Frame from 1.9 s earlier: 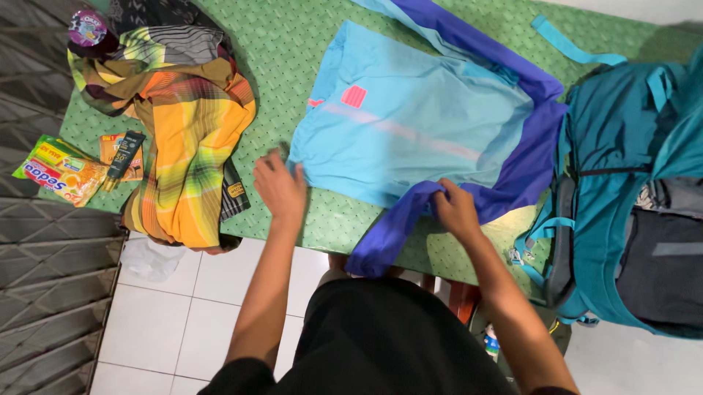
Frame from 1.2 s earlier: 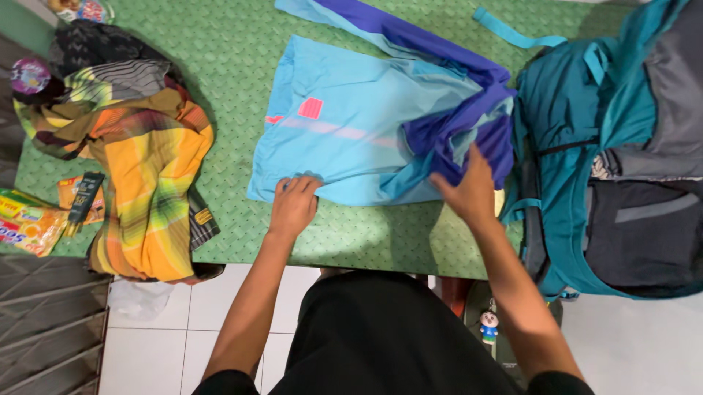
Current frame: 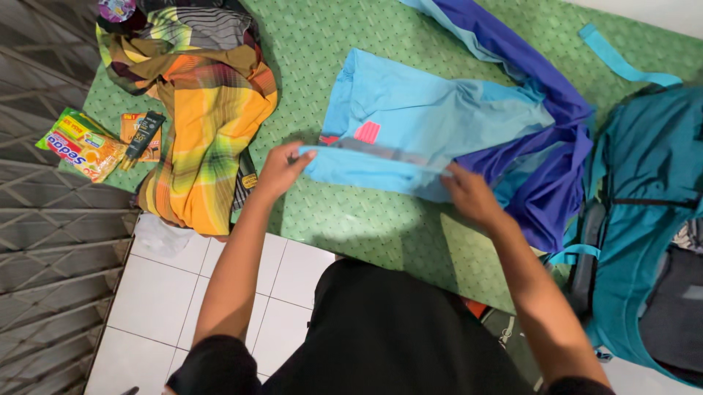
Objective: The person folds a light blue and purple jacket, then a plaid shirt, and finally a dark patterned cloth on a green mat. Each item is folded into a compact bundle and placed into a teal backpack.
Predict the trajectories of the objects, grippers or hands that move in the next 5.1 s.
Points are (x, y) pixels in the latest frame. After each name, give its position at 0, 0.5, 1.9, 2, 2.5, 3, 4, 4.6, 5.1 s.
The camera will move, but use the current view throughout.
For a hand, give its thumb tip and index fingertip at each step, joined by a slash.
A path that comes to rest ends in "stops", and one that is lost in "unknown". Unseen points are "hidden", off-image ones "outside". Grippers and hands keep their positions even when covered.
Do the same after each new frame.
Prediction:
light blue and purple jacket: (450, 132) (453, 134) (448, 152) (447, 160) (447, 158) (445, 149) (436, 138) (432, 125) (435, 128)
left hand: (317, 158)/(311, 155) (320, 144)/(314, 143) (327, 218)/(317, 207) (320, 232)/(315, 219) (320, 243)/(321, 232) (312, 230)/(313, 219) (320, 206)/(320, 194) (314, 190)/(304, 181) (308, 197)/(326, 182)
right hand: (445, 182)/(444, 177) (458, 180)/(465, 177) (451, 240)/(450, 235) (444, 245)/(443, 234) (420, 217)/(422, 196) (382, 159)/(385, 150) (364, 70)/(361, 69) (391, 25)/(384, 12) (417, 224)/(416, 191)

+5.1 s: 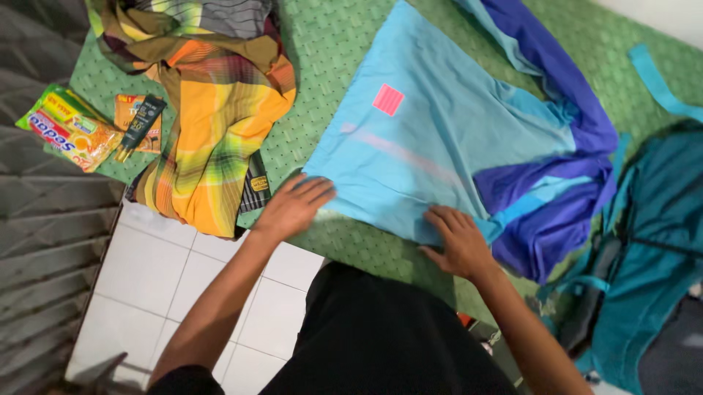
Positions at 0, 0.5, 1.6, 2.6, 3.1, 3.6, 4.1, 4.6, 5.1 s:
light blue and purple jacket: (456, 148) (460, 161) (450, 177) (442, 192) (443, 188) (445, 176) (457, 195) (472, 198) (491, 213)
left hand: (311, 206)/(332, 191) (332, 154)/(334, 144) (325, 191)/(312, 191) (295, 246)/(294, 237) (292, 258)/(299, 245) (305, 171)/(300, 170) (326, 187)/(313, 159) (449, 226)/(452, 214) (548, 202)/(544, 189)
right hand: (425, 247)/(427, 214) (472, 221)/(477, 216) (432, 256)/(439, 247) (445, 286)/(445, 277) (440, 293)/(429, 272) (468, 212)/(471, 218) (503, 250)/(515, 238) (602, 278)/(594, 282) (562, 283)/(572, 278)

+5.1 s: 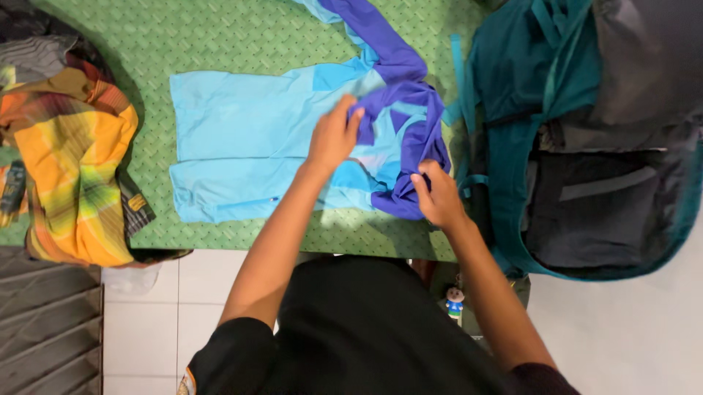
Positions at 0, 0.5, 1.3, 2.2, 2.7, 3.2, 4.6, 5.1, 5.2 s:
light blue and purple jacket: (319, 140) (301, 145) (280, 146) (277, 144) (287, 147) (294, 148) (295, 140) (287, 135) (281, 138)
left hand: (364, 109)/(357, 101) (223, 200)/(232, 175) (180, 214)/(179, 209) (195, 204)/(188, 178) (213, 194)/(190, 175) (244, 199)/(221, 172) (202, 110)/(184, 97) (171, 110)/(167, 86) (157, 121)/(160, 110)
right hand: (413, 175)/(418, 167) (385, 196)/(388, 182) (373, 187)/(377, 182) (311, 185)/(310, 179) (376, 178)/(383, 164) (395, 175)/(404, 175) (309, 96)/(311, 87) (319, 94)/(318, 82) (323, 105)/(322, 95)

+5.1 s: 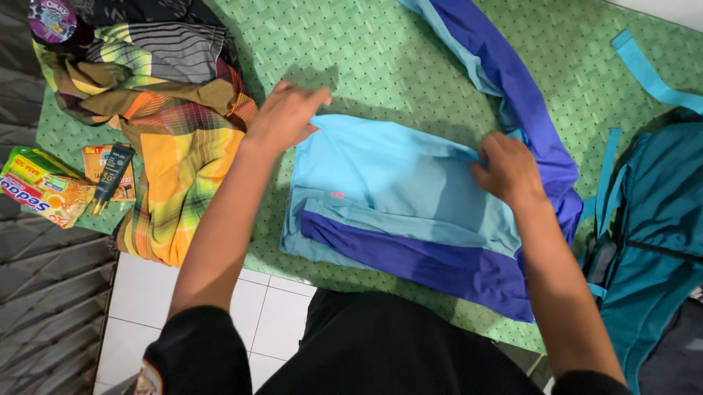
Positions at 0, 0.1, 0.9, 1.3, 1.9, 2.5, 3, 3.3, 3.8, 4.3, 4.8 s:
light blue and purple jacket: (434, 203) (432, 210) (436, 224) (458, 229) (439, 237) (431, 242) (435, 247) (423, 245) (430, 235) (444, 243) (454, 178)
left hand: (314, 129)/(323, 105) (299, 139)/(310, 132) (446, 127)/(415, 107) (477, 137)/(528, 111) (335, 184)/(340, 181) (307, 205)/(309, 194) (322, 202)/(314, 193) (350, 205)/(342, 187) (484, 206)/(475, 194) (407, 216)/(404, 185) (385, 230)/(359, 197)
right hand: (476, 165)/(485, 157) (480, 183)/(489, 178) (528, 173)/(575, 155) (522, 203)/(525, 185) (511, 254)/(513, 252) (499, 262)/(509, 243) (481, 238)/(494, 220) (516, 243)/(537, 236) (569, 249)/(568, 255) (488, 261)/(520, 246) (484, 165)/(486, 138)

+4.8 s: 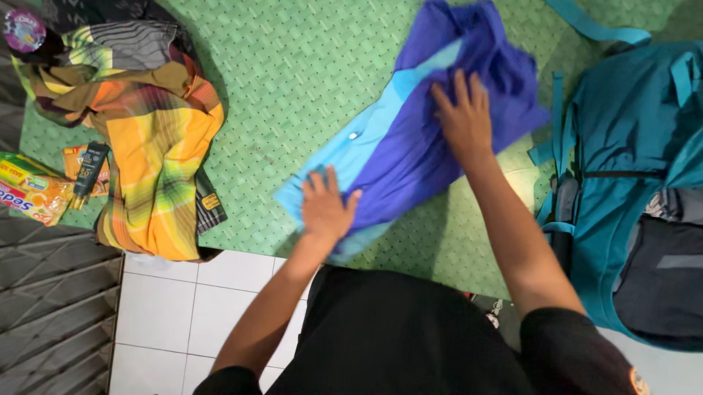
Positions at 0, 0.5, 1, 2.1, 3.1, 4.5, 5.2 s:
light blue and purple jacket: (412, 132) (444, 130) (445, 130) (442, 132) (431, 140) (425, 155) (403, 177)
left hand: (359, 195)/(329, 168) (373, 260)/(396, 219) (374, 237)/(367, 232) (398, 179)/(394, 168) (381, 168)/(376, 152) (390, 203)/(399, 187) (408, 214)/(411, 185)
right hand: (438, 115)/(432, 87) (408, 255)/(405, 214) (424, 255)/(418, 235) (442, 206)/(454, 204) (441, 203)/(458, 195) (423, 221)/(429, 198) (423, 217)/(426, 186)

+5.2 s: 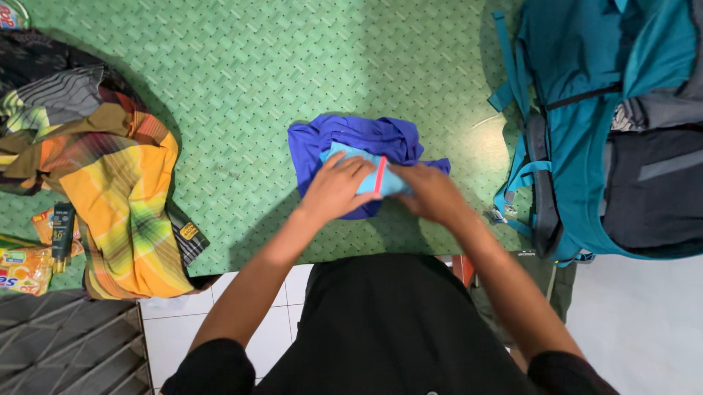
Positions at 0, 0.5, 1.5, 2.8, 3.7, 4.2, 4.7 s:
light blue and purple jacket: (366, 165) (365, 166) (364, 164) (369, 172) (396, 134) (416, 132) (372, 148)
left hand: (379, 198)/(375, 169) (385, 144)/(384, 121) (356, 164)/(355, 142) (349, 120)/(343, 111) (356, 158)/(349, 149) (367, 195)/(368, 186) (295, 172)/(294, 163)
right hand: (396, 198)/(391, 167) (395, 153)/(389, 131) (380, 171)/(368, 134) (416, 168)/(403, 160) (419, 136)/(402, 129) (446, 127)/(435, 117) (390, 132)/(394, 124)

